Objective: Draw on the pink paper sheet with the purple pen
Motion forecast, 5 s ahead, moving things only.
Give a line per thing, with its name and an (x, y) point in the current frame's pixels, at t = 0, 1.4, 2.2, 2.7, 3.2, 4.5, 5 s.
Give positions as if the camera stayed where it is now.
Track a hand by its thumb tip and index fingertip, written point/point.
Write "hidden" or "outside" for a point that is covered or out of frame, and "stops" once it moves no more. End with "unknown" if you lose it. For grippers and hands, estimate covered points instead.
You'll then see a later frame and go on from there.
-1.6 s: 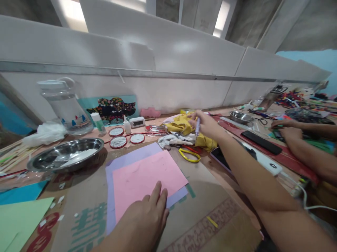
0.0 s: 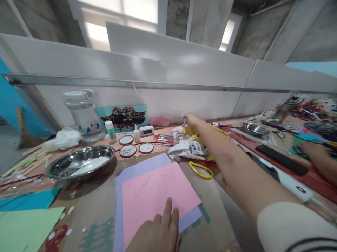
purple pen: (185, 122) outside (257, 149) (306, 129) (268, 130) (186, 177) (185, 176)
pink cloth: (179, 131) (326, 123) (263, 171) (328, 131) (321, 116) stops
left hand: (172, 232)/(176, 210) (171, 232)/(176, 211) (171, 233)/(176, 211) (171, 233)/(175, 212) (171, 234)/(175, 212) (170, 242)/(175, 217) (168, 244)/(175, 216)
right hand: (183, 121)/(183, 120) (332, 66)/(325, 82) (259, 151)/(257, 146) (311, 128)/(311, 123) (264, 126)/(262, 127) (163, 183)/(173, 184) (165, 183)/(173, 184)

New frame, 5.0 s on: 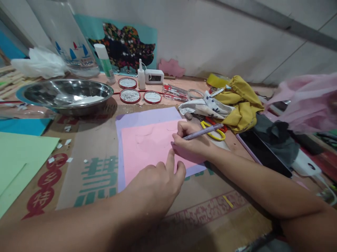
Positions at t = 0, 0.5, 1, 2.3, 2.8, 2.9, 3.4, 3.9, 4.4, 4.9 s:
purple pen: (200, 133) (201, 132) (219, 104) hidden (223, 68) (209, 69) (197, 81) (201, 86) (222, 114) (231, 105)
yellow cloth: (240, 105) (240, 105) (240, 105) hidden (238, 123) (238, 123) (238, 123) (238, 123) (236, 127) (238, 122)
white patterned cloth: (205, 107) (205, 107) (205, 107) hidden (223, 109) (223, 109) (223, 109) (223, 109) (210, 118) (221, 102)
left hand: (169, 183)/(178, 164) (171, 181)/(177, 166) (171, 180)/(177, 165) (172, 175)/(175, 164) (173, 177)/(175, 165) stops
right hand: (173, 135)/(183, 138) (174, 135)/(183, 138) (197, 105)/(198, 120) unknown

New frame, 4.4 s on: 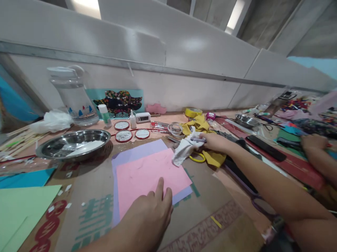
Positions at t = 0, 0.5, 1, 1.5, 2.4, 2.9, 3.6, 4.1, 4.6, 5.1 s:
purple pen: (199, 139) (203, 132) (181, 152) (193, 152) (185, 151) (176, 172) (176, 161) (187, 153) (184, 159) (185, 160)
white patterned cloth: (188, 146) (194, 132) (197, 131) stops
small gray eraser: hidden hidden (169, 142) (172, 144) (176, 148) (163, 169) (169, 150) stops
left hand: (167, 209)/(168, 198) (167, 208)/(167, 193) (165, 211)/(169, 192) (166, 211)/(168, 194) (168, 209)/(167, 196) (165, 218)/(171, 199) (168, 212)/(170, 199) (170, 208)/(170, 188) (168, 212)/(170, 195) (167, 211)/(171, 191)
right hand: (203, 144)/(200, 139) (207, 135)/(203, 134) (167, 147)/(160, 161) (172, 143)/(169, 149) (176, 147)/(175, 144) (165, 170)/(162, 168) (169, 153)/(167, 149) (174, 144)/(171, 142) (167, 152)/(160, 157) (170, 155)/(165, 160)

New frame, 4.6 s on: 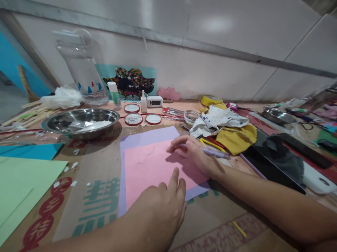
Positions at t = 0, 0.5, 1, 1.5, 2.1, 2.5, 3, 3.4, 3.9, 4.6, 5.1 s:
purple pen: (205, 150) (206, 151) (201, 153) stops
right hand: (184, 140)/(174, 145) (187, 143)/(180, 149) (174, 154)/(185, 157) (171, 156)/(183, 158) (171, 157)/(183, 158) (171, 156)/(182, 158) (173, 156)/(183, 158) (172, 156)/(183, 158) (175, 154)/(184, 157) stops

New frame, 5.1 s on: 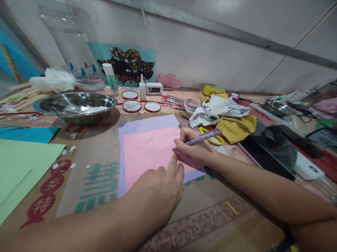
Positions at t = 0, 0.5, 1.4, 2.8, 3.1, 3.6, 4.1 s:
right hand: (174, 140)/(184, 143) (175, 141)/(185, 144) (180, 135)/(188, 139) (180, 137)/(188, 141) stops

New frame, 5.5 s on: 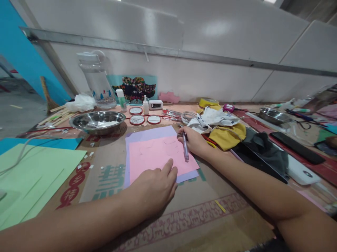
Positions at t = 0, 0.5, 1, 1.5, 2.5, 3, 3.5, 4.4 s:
purple pen: (185, 146) (188, 143) (190, 159) (186, 161) (187, 160) (194, 150) (193, 157) (197, 138)
small gray eraser: (180, 134) (179, 135) (175, 153) (173, 150) (172, 150) (176, 144) (175, 151) hidden
right hand: (179, 139)/(178, 134) (179, 138)/(177, 134) (177, 155)/(174, 154) (177, 152)/(173, 153) (175, 151)/(172, 150) (177, 149)/(174, 146) (179, 152)/(174, 151) (180, 131)/(174, 138)

